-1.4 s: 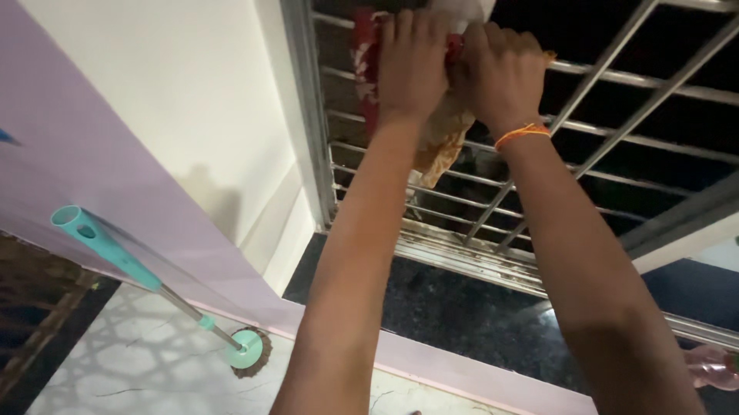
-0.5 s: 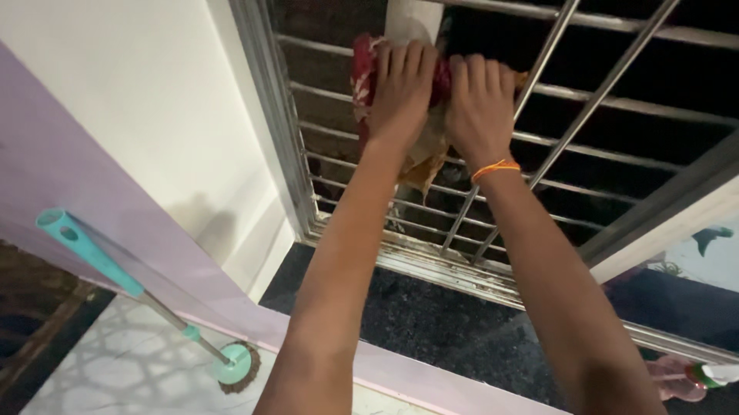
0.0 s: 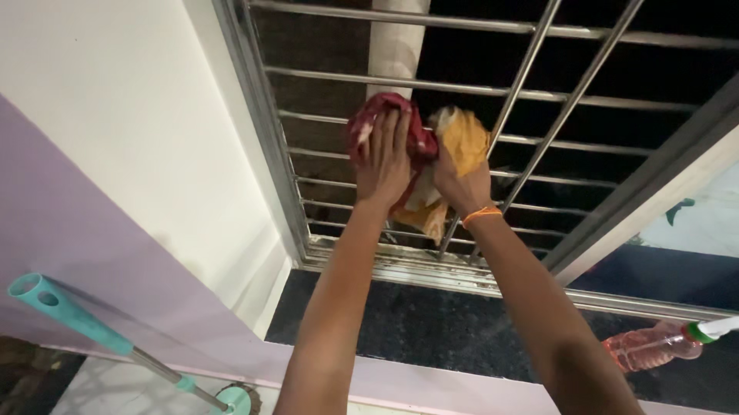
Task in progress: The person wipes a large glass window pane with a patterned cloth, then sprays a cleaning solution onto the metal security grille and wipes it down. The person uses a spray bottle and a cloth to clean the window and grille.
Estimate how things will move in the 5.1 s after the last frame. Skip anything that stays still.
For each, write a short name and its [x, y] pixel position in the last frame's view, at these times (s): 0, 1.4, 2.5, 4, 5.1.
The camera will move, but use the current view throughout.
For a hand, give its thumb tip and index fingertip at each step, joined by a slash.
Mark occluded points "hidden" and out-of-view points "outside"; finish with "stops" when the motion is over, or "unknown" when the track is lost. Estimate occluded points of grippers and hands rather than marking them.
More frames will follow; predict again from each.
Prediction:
red and yellow patterned cloth: [420, 156] [333, 141] [414, 152] [354, 150] [435, 148]
left hand: [404, 152]/[405, 109] [323, 123]/[317, 106] [408, 137]/[410, 119] [348, 137]/[349, 104] [434, 120]/[431, 104]
right hand: [438, 152]/[437, 119] [333, 124]/[337, 115] [425, 134]/[431, 128] [355, 119]/[365, 118] [457, 126]/[458, 121]

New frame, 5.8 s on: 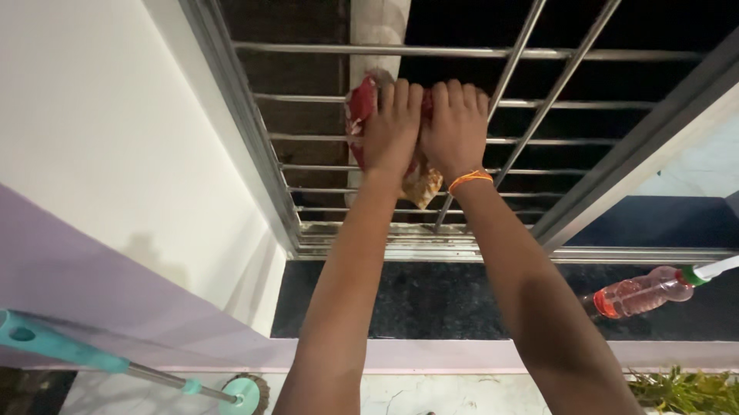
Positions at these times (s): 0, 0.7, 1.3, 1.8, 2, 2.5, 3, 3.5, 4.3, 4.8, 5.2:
red and yellow patterned cloth: [410, 136] [385, 137] [348, 132] [382, 145] [392, 153] [413, 157] [384, 160] [319, 156] [310, 153] [326, 149] [388, 150]
left hand: [409, 110]/[412, 90] [385, 110]/[391, 86] [346, 129]/[349, 90] [380, 160]/[385, 122] [400, 152]/[408, 121] [421, 141]/[429, 120] [385, 137]/[390, 122] [321, 147]/[328, 118] [309, 126]/[307, 108] [338, 123]/[335, 107] [398, 134]/[402, 107]
right hand: [429, 108]/[435, 92] [399, 104]/[408, 97] [366, 121]/[363, 85] [398, 152]/[399, 117] [425, 149]/[427, 121] [440, 135]/[445, 122] [394, 136]/[403, 127] [329, 129]/[334, 107] [320, 121]/[320, 111] [351, 121]/[351, 112] [422, 123]/[422, 113]

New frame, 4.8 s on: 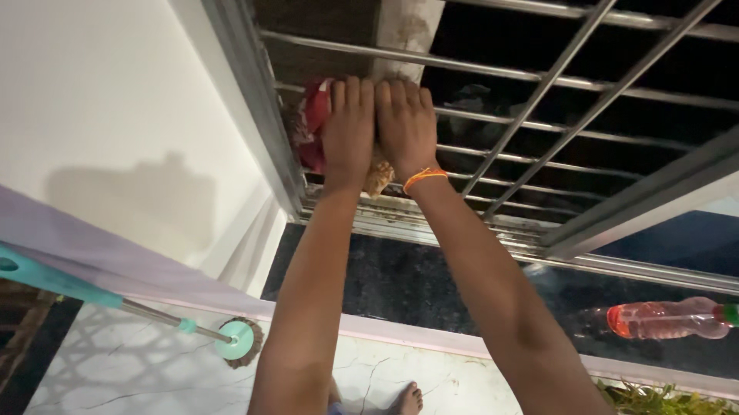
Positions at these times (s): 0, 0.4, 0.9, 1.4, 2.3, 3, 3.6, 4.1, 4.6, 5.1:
red and yellow patterned cloth: [352, 133] [419, 140] [422, 142] [400, 138] [346, 131] [386, 126] [411, 131] [405, 132] [384, 130] [345, 126]
left hand: [368, 105]/[367, 86] [432, 123]/[441, 93] [443, 124]/[453, 101] [418, 116]/[430, 96] [349, 101]/[352, 87] [404, 103]/[406, 79] [430, 108]/[437, 87] [433, 106]/[438, 92] [391, 106]/[399, 84] [346, 102]/[350, 87]
right hand: [383, 105]/[384, 95] [461, 115]/[462, 104] [464, 112]/[469, 100] [435, 105]/[443, 96] [364, 93]/[368, 76] [428, 96]/[428, 88] [457, 100]/[459, 94] [444, 99]/[453, 97] [399, 99]/[413, 79] [360, 95]/[366, 81]

